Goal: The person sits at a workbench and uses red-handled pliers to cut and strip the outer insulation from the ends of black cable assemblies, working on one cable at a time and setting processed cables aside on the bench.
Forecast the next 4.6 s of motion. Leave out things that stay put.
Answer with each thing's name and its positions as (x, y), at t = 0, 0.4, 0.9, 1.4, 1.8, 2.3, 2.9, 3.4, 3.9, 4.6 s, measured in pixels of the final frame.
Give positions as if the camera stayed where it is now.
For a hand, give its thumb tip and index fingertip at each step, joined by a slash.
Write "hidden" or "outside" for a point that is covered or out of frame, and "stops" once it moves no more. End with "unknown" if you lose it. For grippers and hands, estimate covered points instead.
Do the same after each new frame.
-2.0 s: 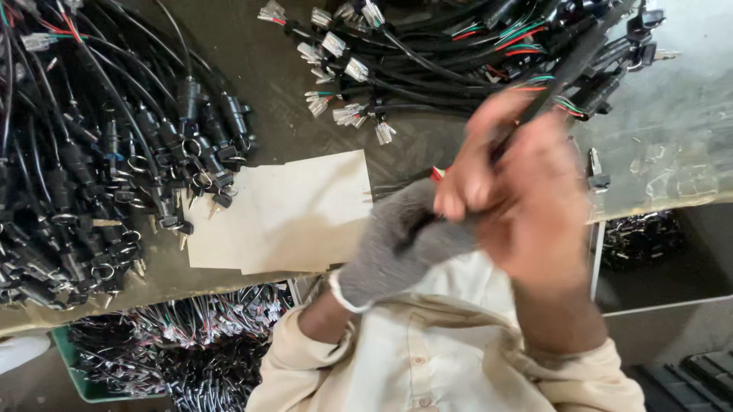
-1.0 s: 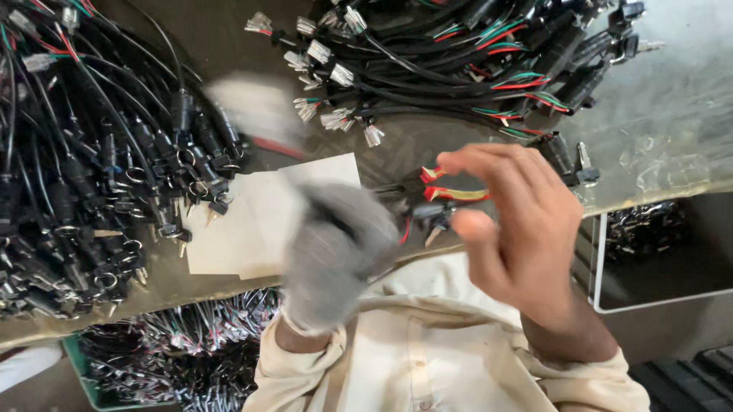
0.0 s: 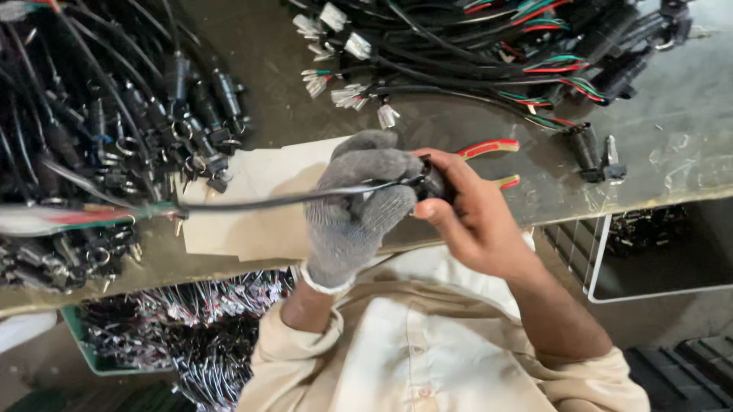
red-handled pliers: (472, 160) (472, 160) (472, 160) (472, 160) (472, 160) (472, 160) (498, 204) (476, 210) (466, 220) (467, 222)
black key-switch cable assembly: (332, 195) (332, 215) (348, 173) (350, 166) (345, 205) (335, 125) (508, 174) (498, 173) (490, 151) (500, 158)
left hand: (413, 194)/(398, 165) (430, 224)/(391, 163) (433, 210)/(417, 166) (459, 233)/(458, 183) (450, 262)/(455, 239) (373, 186)/(387, 148) (471, 270)/(451, 185) (444, 271)/(426, 182) (414, 237)/(418, 183) (439, 253)/(436, 186)
right hand: (429, 213)/(424, 169) (443, 208)/(440, 175) (454, 204)/(447, 170) (448, 211)/(436, 211) (453, 258)/(422, 247) (432, 238)/(466, 160) (472, 205)/(468, 178) (430, 202)/(467, 188) (447, 214)/(461, 192) (441, 207)/(453, 189)

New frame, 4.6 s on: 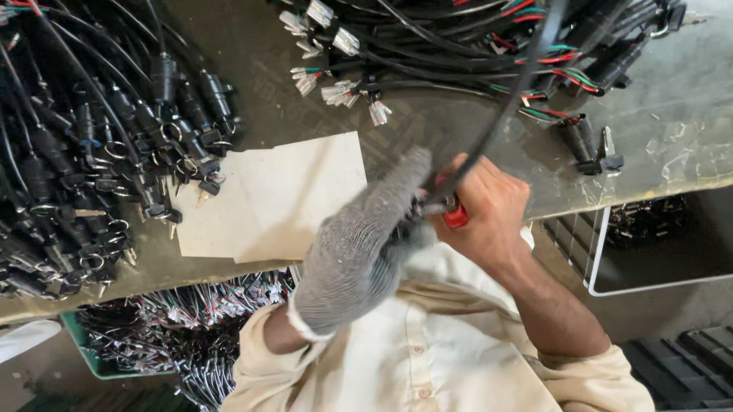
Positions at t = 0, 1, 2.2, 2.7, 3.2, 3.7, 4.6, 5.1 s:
red-handled pliers: (451, 211) (458, 212) (445, 148) stops
black key-switch cable assembly: (487, 143) (515, 191) (504, 24) (505, 37) stops
black key-switch cable assembly: hidden hidden hidden (565, 168) (400, 308) (376, 203) (326, 151) (318, 206)
left hand: (424, 243)/(416, 171) (427, 265)/(444, 194) (321, 174)/(289, 132) (482, 229)/(477, 181) (390, 206)/(433, 190) (379, 247)/(410, 245) (389, 192)/(377, 162) (417, 218)/(363, 153)
right hand: (430, 198)/(441, 179) (400, 197)/(440, 189) (533, 51)/(547, 43) (655, 152)/(585, 162) (403, 304)/(396, 285) (440, 256)/(427, 166) (411, 194)/(397, 169) (432, 201)/(430, 167)

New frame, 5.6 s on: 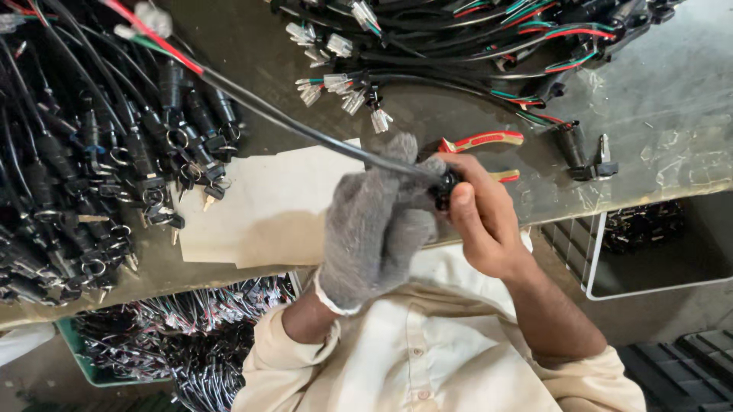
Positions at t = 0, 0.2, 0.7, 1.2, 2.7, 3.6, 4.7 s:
red-handled pliers: (456, 152) (456, 152) (456, 152) (456, 152) (470, 209) (462, 204) (451, 200)
black key-switch cable assembly: (349, 151) (363, 140) (344, 222) (378, 143) (489, 181) (479, 143) (465, 179)
left hand: (430, 219)/(402, 161) (435, 216)/(399, 147) (422, 264)/(439, 212) (443, 224)/(451, 201) (445, 256)/(438, 173) (404, 221)/(412, 171) (422, 228)/(413, 165)
right hand: (447, 199)/(433, 174) (448, 203)/(435, 206) (434, 257)/(404, 234) (459, 222)/(453, 180) (432, 203)/(473, 190) (454, 206)/(462, 187) (433, 212)/(440, 184)

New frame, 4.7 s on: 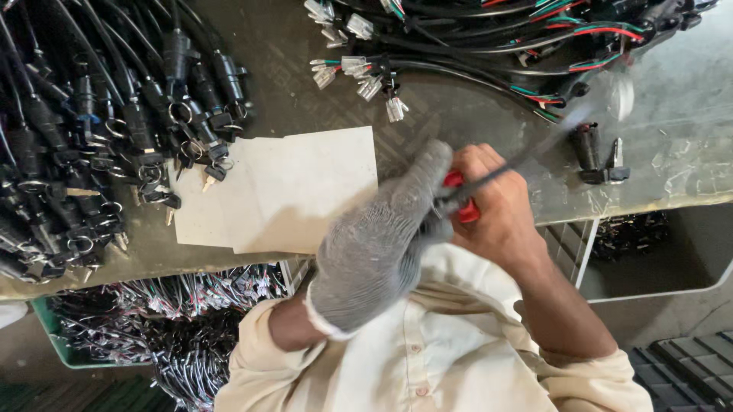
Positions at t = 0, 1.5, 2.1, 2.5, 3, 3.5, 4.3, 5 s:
red-handled pliers: (460, 199) (507, 182) stops
black key-switch cable assembly: (487, 177) (562, 55) (595, 81) stops
black key-switch cable assembly: hidden hidden (406, 296) (402, 199) (578, 282) (476, 176) (345, 244) (367, 216)
left hand: (434, 226)/(432, 159) (399, 167)/(388, 125) (448, 171)/(474, 140) (381, 229)/(411, 207) (528, 309)/(530, 307) (468, 242)/(494, 234) (472, 269)/(452, 235) (465, 242)/(430, 196)
right hand: (440, 210)/(451, 181) outside (441, 311)/(410, 280) (417, 220)/(427, 205) outside/(666, 302) (622, 141)/(569, 121) (475, 257)/(476, 217) (469, 237)/(471, 203)

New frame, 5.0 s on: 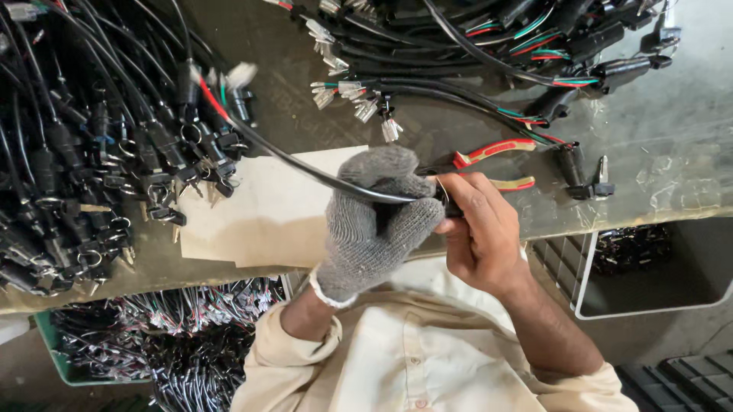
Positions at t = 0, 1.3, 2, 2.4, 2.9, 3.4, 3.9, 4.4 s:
red-handled pliers: (470, 166) (470, 166) (470, 166) (470, 166) (534, 168) (469, 203) (459, 203) (457, 212)
black key-switch cable assembly: (349, 189) (347, 177) (341, 212) (403, 109) (489, 149) (510, 172) (458, 148) (476, 152)
left hand: (431, 209)/(401, 170) (440, 210)/(415, 164) (432, 252)/(438, 226) (424, 185)/(426, 148) (425, 216)/(440, 190) (421, 225)/(420, 163) (440, 230)/(412, 169) (409, 219)/(412, 174)
right hand: (438, 208)/(437, 178) (443, 202)/(428, 190) (429, 249)/(398, 221) (440, 212)/(450, 164) (503, 179)/(504, 153) (430, 194)/(473, 188) (445, 212)/(455, 177) (450, 215)/(463, 196)

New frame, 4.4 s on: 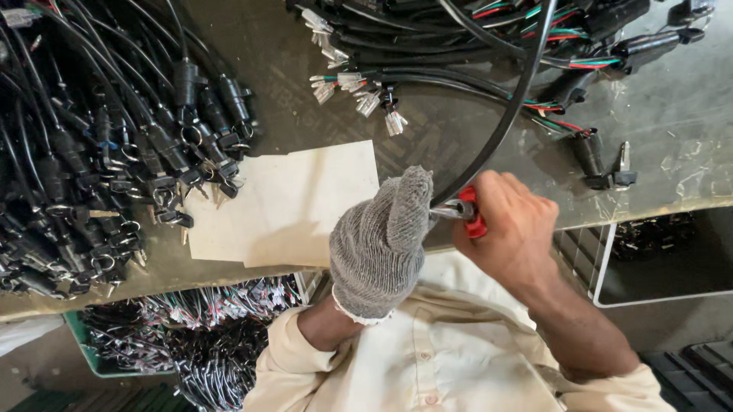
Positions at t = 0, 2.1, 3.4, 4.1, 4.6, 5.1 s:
red-handled pliers: (467, 212) (476, 155) stops
black key-switch cable assembly: hidden (495, 277) (544, 255) (364, 200) (362, 208) (372, 242)
left hand: (416, 222)/(416, 176) (460, 207)/(478, 184) (463, 260)/(469, 254) (452, 221)/(419, 173) (454, 209)/(433, 182) (468, 218)/(464, 197)
right hand: (460, 215)/(474, 195) (530, 250)/(525, 245) outside/(702, 238) (467, 214)/(467, 175) (462, 211)/(464, 173) (471, 213)/(459, 177)

